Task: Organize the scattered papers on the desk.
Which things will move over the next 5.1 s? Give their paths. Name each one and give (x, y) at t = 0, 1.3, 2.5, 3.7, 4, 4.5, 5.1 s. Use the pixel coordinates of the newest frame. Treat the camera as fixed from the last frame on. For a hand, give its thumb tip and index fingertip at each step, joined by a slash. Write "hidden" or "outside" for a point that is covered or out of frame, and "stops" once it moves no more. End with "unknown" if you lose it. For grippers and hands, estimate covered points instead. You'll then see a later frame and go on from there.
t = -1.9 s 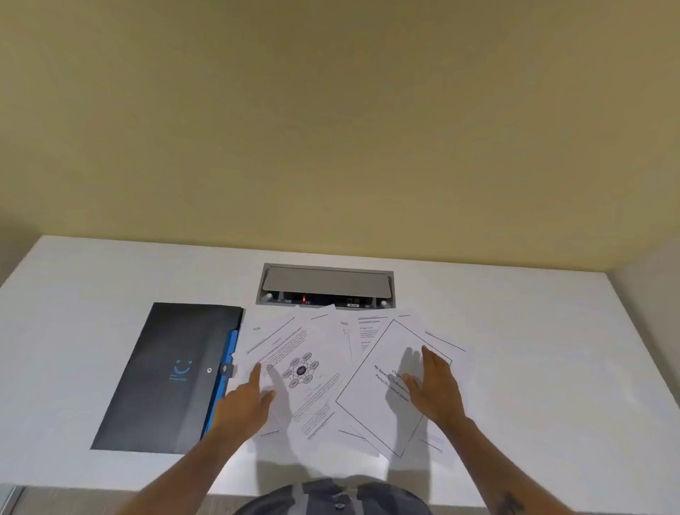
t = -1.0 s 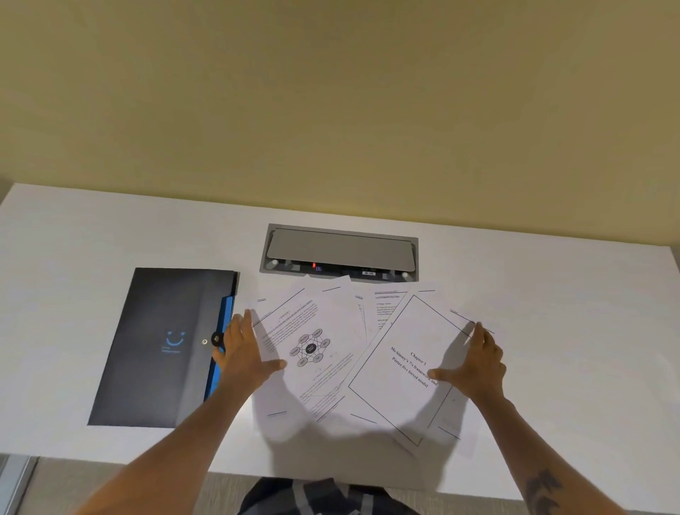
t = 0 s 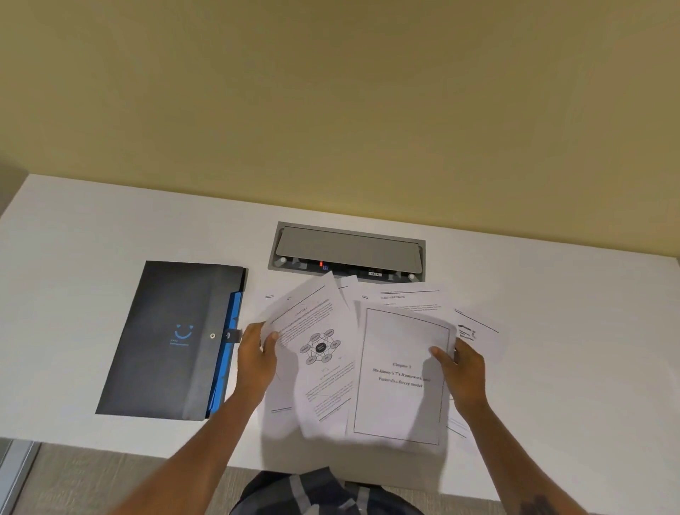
paper stack with chapter title page: (402, 375) (306, 393) (309, 396) (317, 420) (321, 420) (324, 417) (338, 416)
sheet with text paragraphs: (409, 299) (409, 299) (409, 299) (422, 352) (424, 353) (431, 370) (430, 420)
left hand: (281, 334)/(273, 324) (264, 361)/(251, 349) (263, 361)/(257, 348) (272, 384)/(268, 378) (275, 387)/(271, 383) (277, 386)/(272, 376) (289, 375)/(287, 365)
right hand: (432, 352)/(440, 361) (341, 309)/(363, 287) (355, 339)/(359, 350) (415, 315)/(447, 282) (414, 317)/(441, 279) (436, 322)/(442, 317) (423, 341)/(418, 337)

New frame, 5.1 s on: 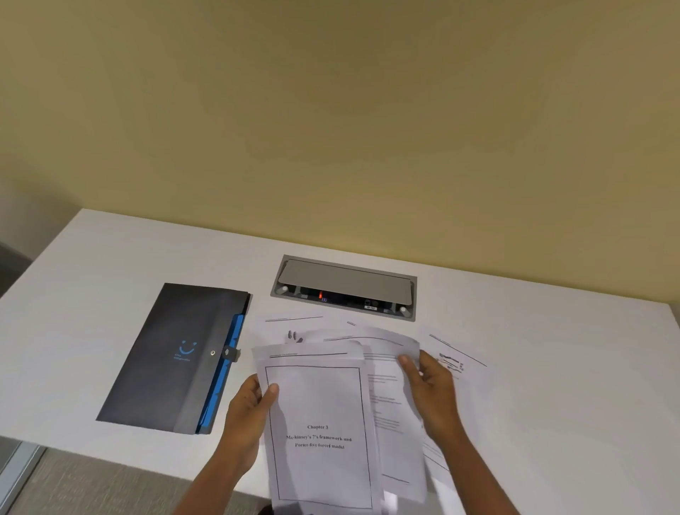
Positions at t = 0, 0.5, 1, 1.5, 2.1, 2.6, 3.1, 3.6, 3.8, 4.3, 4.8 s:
paper stack with chapter title page: (320, 434) (327, 443) (327, 428) (331, 425) (326, 426) (326, 429) (318, 440) (290, 419) (282, 424) (284, 418) (296, 431)
sheet with three illustrations: (459, 384) (459, 384) (438, 398) (437, 401) (460, 389) (392, 370) hidden hidden hidden hidden hidden
sheet with printed table: (356, 344) (356, 344) (356, 344) (356, 344) (356, 344) (356, 344) (356, 344) (361, 386) (361, 387) (369, 387) (385, 390)
left hand: (276, 387)/(275, 378) (290, 387)/(293, 383) (285, 392)/(284, 383) (288, 388)/(286, 380) (282, 380)/(281, 368) (280, 372)/(282, 364) (272, 388)/(277, 388) (241, 387)/(245, 378) (230, 392)/(235, 383) (233, 384)/(239, 374) (244, 369)/(251, 347)
right hand: (402, 359)/(397, 355) (372, 371)/(361, 367) (441, 391)/(479, 355) (445, 421)/(486, 376) (490, 390)/(488, 392) (391, 386)/(381, 373) (359, 403)/(345, 397) (367, 373)/(398, 333) (372, 386)/(404, 335) (383, 402)/(414, 356) (421, 377)/(417, 379)

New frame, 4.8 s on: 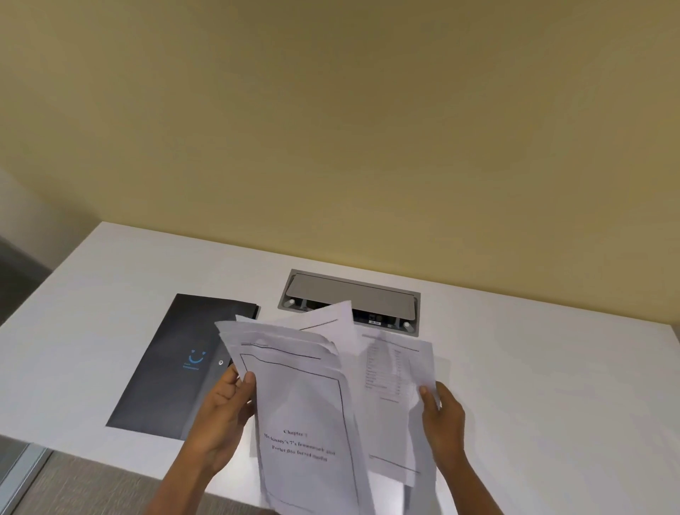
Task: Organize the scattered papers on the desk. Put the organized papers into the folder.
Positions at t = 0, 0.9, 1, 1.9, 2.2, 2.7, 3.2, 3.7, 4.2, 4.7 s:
paper stack with chapter title page: (301, 439) (291, 443) (286, 443) (246, 453) (250, 450) (277, 439) (294, 428) (333, 390) (347, 372) (348, 371)
sheet with petal-shaped graphic: hidden hidden hidden (302, 373) (315, 401) (335, 394) hidden hidden hidden hidden
left hand: (253, 376)/(259, 355) (247, 399)/(252, 390) (240, 403)/(245, 393) (193, 429)/(196, 414) (196, 421)/(197, 407) (229, 406)/(233, 394) (249, 390)/(255, 394) (298, 359)/(294, 346) (314, 361)/(303, 340) (316, 364)/(305, 340)
right hand: (424, 391)/(419, 393) (333, 409)/(317, 404) (328, 389)/(316, 400) (319, 387)/(323, 337) (327, 387)/(327, 372) (338, 405)/(329, 394) (347, 391)/(330, 397) (372, 377)/(373, 370) (378, 380)/(394, 360) (376, 383)/(388, 366)

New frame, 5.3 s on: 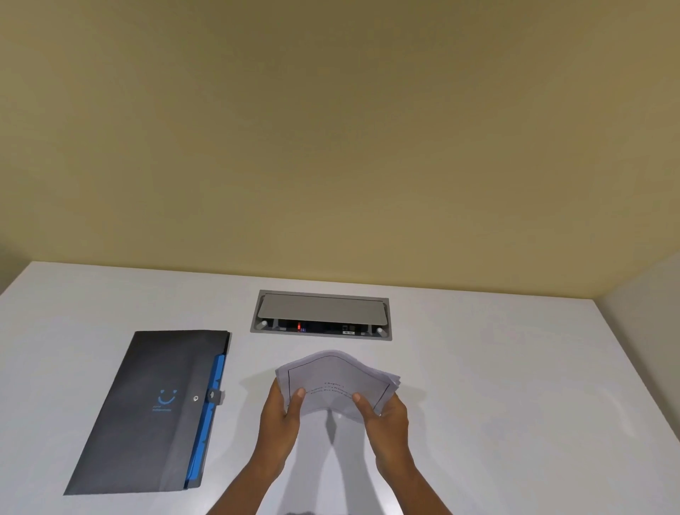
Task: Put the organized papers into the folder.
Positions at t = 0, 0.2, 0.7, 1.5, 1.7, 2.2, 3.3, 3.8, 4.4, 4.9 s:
black folder with blue smiley: (154, 408) (154, 408) (154, 408) (148, 402) (152, 399) (227, 402) (276, 386) (287, 390) (299, 397) (306, 403)
paper stack with chapter title page: (333, 387) (332, 390) (341, 442) (345, 443) (351, 434) (382, 380) (331, 394) (317, 393) (314, 367) hidden
left hand: (302, 387)/(291, 366) (296, 391)/(290, 373) (202, 420)/(200, 418) (181, 479)/(169, 440) (180, 454)/(166, 415) (240, 419)/(242, 397) (282, 416)/(280, 388) (288, 414)/(284, 402) (312, 421)/(306, 390) (330, 418)/(330, 428)
right hand: (357, 397)/(364, 383) (358, 398)/(361, 386) (365, 436)/(364, 428) (370, 440)/(367, 432) (378, 431)/(377, 423) (417, 378)/(422, 366) (355, 372)/(358, 366) (327, 366)/(336, 354) (305, 383)/(316, 369) (326, 397)/(333, 393)

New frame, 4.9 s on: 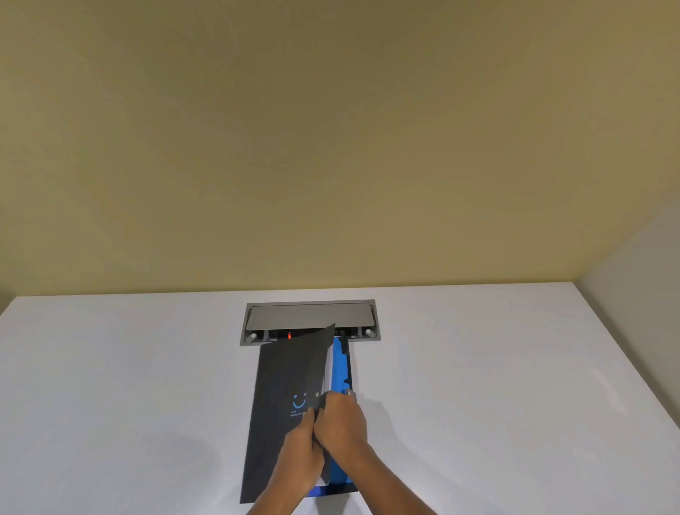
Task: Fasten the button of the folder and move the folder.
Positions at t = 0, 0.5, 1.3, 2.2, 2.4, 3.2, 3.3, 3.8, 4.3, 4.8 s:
black folder with blue smiley: (295, 409) (298, 417) (299, 416) (299, 414) (300, 414) (251, 428) (229, 431) (167, 387) (184, 343) (184, 339)
left hand: (321, 421)/(323, 431) (337, 446)/(324, 423) (323, 452)/(305, 411) (310, 438)/(301, 411) (259, 425)/(262, 414) (192, 450)/(200, 449) (164, 456)/(173, 451) (113, 407)/(120, 409) (137, 351)/(142, 356) (140, 347)/(142, 352)
right hand: (314, 400)/(322, 396) (367, 435)/(363, 426) (335, 413)/(335, 408) (338, 409)/(338, 404) (341, 415)/(355, 399) (305, 440)/(300, 429) (284, 439)/(278, 428) (216, 387)/(215, 380) (218, 349)/(226, 337) (216, 349)/(234, 336)

